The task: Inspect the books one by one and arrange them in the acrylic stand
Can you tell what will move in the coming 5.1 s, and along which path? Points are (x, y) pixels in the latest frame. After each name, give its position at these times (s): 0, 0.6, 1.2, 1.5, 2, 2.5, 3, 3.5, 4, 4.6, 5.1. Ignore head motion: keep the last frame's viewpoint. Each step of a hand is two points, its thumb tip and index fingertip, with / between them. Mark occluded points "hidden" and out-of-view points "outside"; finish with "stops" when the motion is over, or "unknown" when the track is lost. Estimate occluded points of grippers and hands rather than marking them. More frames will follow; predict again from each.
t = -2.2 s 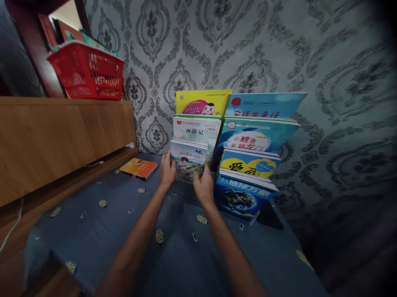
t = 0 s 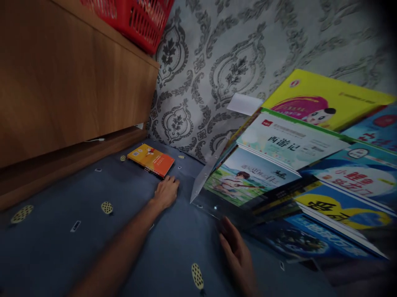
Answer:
orange and yellow paperback book: (151, 159) (151, 159) (151, 159) (151, 159) (151, 159) (152, 158) (151, 158) (146, 160) (147, 157) (140, 197) (132, 200)
left hand: (174, 186)/(178, 188) (182, 178)/(185, 174) (168, 170)/(165, 162) (165, 176)/(164, 165) (164, 175)/(161, 164) (163, 174)/(157, 170) (162, 174)/(155, 170) (144, 179)/(142, 172) (151, 175)/(152, 163) (136, 227)/(144, 209) (146, 183)/(141, 178)
right hand: (220, 232)/(221, 217) (244, 225)/(254, 205) (262, 245)/(272, 220) (235, 252)/(237, 225) (220, 255)/(214, 230) (220, 257)/(214, 232) (219, 257)/(211, 234) (219, 257)/(209, 237) (219, 257)/(209, 238) (217, 256)/(207, 242) (215, 255)/(206, 241)

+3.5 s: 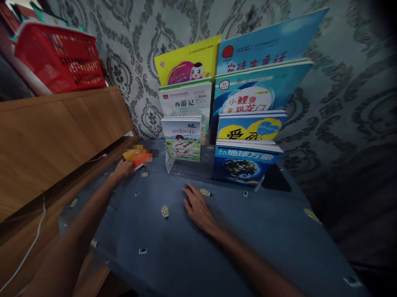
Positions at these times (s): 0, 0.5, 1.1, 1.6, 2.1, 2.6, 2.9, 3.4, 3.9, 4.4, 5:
orange and yellow paperback book: (137, 157) (138, 155) (135, 180) (135, 186) (152, 208) (190, 233) (223, 245) (248, 244) stops
left hand: (135, 169)/(134, 165) (141, 165)/(141, 158) (130, 195)/(136, 186) (134, 170)/(135, 169) (154, 186)/(156, 180) (193, 201)/(194, 191) (222, 207)/(221, 197) (229, 201)/(236, 192) (224, 202)/(232, 193) (242, 216)/(244, 207) outside/(293, 292)
right hand: (186, 199)/(180, 190) (186, 199)/(180, 190) (185, 199)/(180, 193) (184, 199)/(179, 193) (184, 201)/(178, 195) (214, 215)/(206, 204) (243, 215)/(233, 203) (266, 214)/(253, 199) (240, 222)/(230, 203) (262, 214)/(246, 199) (265, 217)/(249, 202)

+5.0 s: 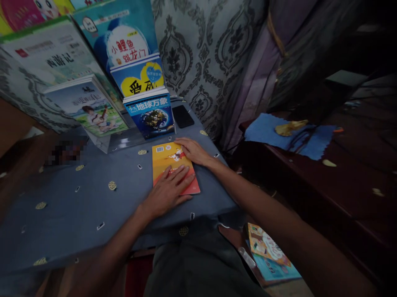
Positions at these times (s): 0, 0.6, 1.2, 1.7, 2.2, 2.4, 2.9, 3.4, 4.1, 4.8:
left hand: (192, 197)/(195, 175) (156, 193)/(164, 181) (168, 200)/(163, 174) (145, 198)/(145, 168) (144, 196)/(144, 168) (143, 198)/(144, 168) (149, 195)/(151, 174) (144, 183)/(148, 171) (138, 177)/(143, 165) (136, 179)/(142, 167)
right hand: (181, 146)/(172, 142) (184, 163)/(181, 164) (178, 156)/(173, 148) (161, 200)/(151, 184) (155, 188)/(153, 184) (155, 186)/(153, 186) (169, 197)/(157, 188) (187, 191)/(176, 174) (179, 195)/(175, 187) (180, 191)/(176, 187)

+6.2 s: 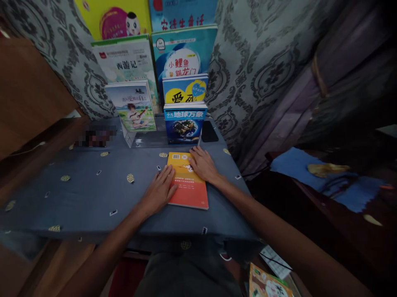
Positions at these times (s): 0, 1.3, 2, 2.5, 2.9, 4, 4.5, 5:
orange and yellow paperback book: (187, 179) (175, 170) (161, 196) (166, 196) (165, 183) (170, 187) (171, 187) (169, 181)
left hand: (176, 185)/(176, 171) (178, 185)/(167, 155) (178, 194)/(182, 179) (170, 169)/(174, 165) (150, 173)/(147, 176) (151, 180)/(149, 181) (149, 180)/(149, 183) (151, 180)/(150, 186)
right hand: (189, 157)/(188, 151) (186, 170)/(168, 163) (175, 198)/(175, 177) (152, 243)/(147, 228) (196, 193)/(184, 189) (167, 169)/(170, 160) (180, 190)/(182, 173) (176, 171)/(169, 161)

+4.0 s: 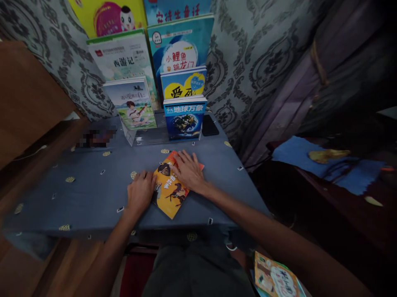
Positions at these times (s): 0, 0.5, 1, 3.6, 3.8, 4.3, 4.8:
orange and yellow paperback book: (174, 182) (175, 182) (173, 176) (168, 157) (167, 156) (155, 161) (140, 169)
left hand: (155, 176)/(153, 177) (153, 176)/(153, 179) (155, 176)/(155, 182) (137, 144)/(152, 145) (138, 144)/(152, 147) (130, 163)/(139, 163) (126, 178)/(125, 166)
right hand: (170, 164)/(173, 156) (184, 184)/(185, 167) (179, 166)/(172, 157) (184, 153)/(179, 146) (186, 151)/(179, 148) (179, 161)/(169, 145) (167, 170)/(155, 157)

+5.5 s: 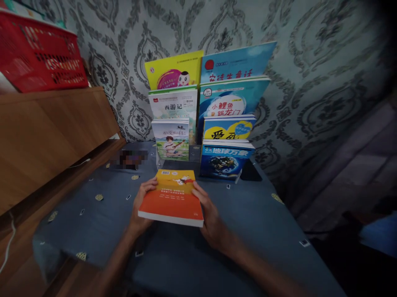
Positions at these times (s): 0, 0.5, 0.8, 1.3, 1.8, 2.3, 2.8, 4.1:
orange and yellow paperback book: (173, 196) (173, 179) (168, 163) (171, 157) stops
left hand: (161, 204)/(155, 189) (163, 185)/(154, 171) (162, 162)/(151, 151) (163, 151)/(158, 150) (161, 160)/(160, 158) (162, 159)/(159, 156) (164, 160)/(166, 148) (163, 162)/(164, 148)
right hand: (194, 209)/(191, 189) (192, 193)/(187, 177) (189, 169)/(185, 160) (187, 160)/(186, 155) (185, 166)/(187, 154) (185, 167)/(188, 153) (187, 167)/(188, 153) (184, 167)/(180, 154)

